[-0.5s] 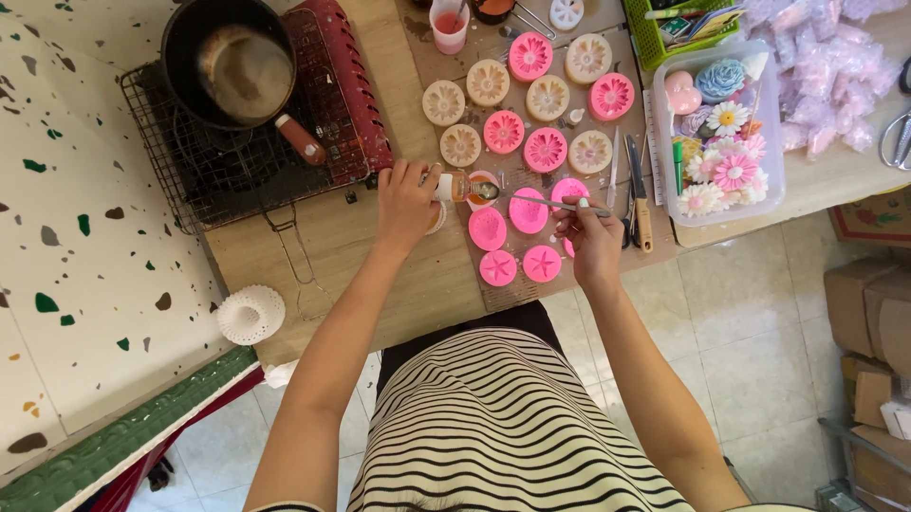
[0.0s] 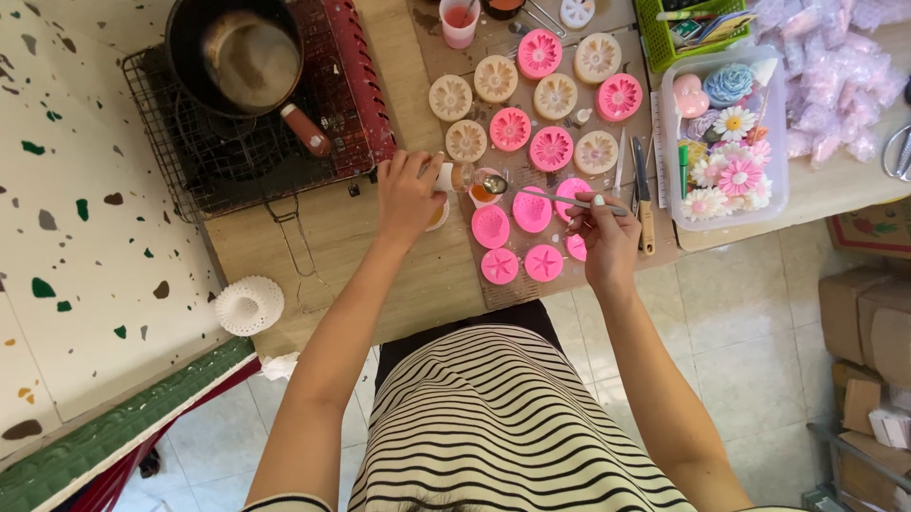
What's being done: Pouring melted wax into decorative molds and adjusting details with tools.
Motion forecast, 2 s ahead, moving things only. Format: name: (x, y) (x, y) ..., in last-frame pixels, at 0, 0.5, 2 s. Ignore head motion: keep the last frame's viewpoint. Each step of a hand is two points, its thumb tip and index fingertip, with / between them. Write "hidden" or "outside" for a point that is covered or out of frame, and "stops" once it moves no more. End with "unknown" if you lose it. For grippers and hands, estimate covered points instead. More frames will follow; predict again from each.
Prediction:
small glass bottle with white label: (451, 176) (437, 180) (485, 240)
long metal spoon: (552, 198) (522, 202) hidden
left hand: (439, 194)/(441, 156) (441, 202)/(424, 163) (490, 256)/(480, 216)
right hand: (599, 199)/(583, 197) (542, 215)/(538, 205) (490, 199)/(485, 193)

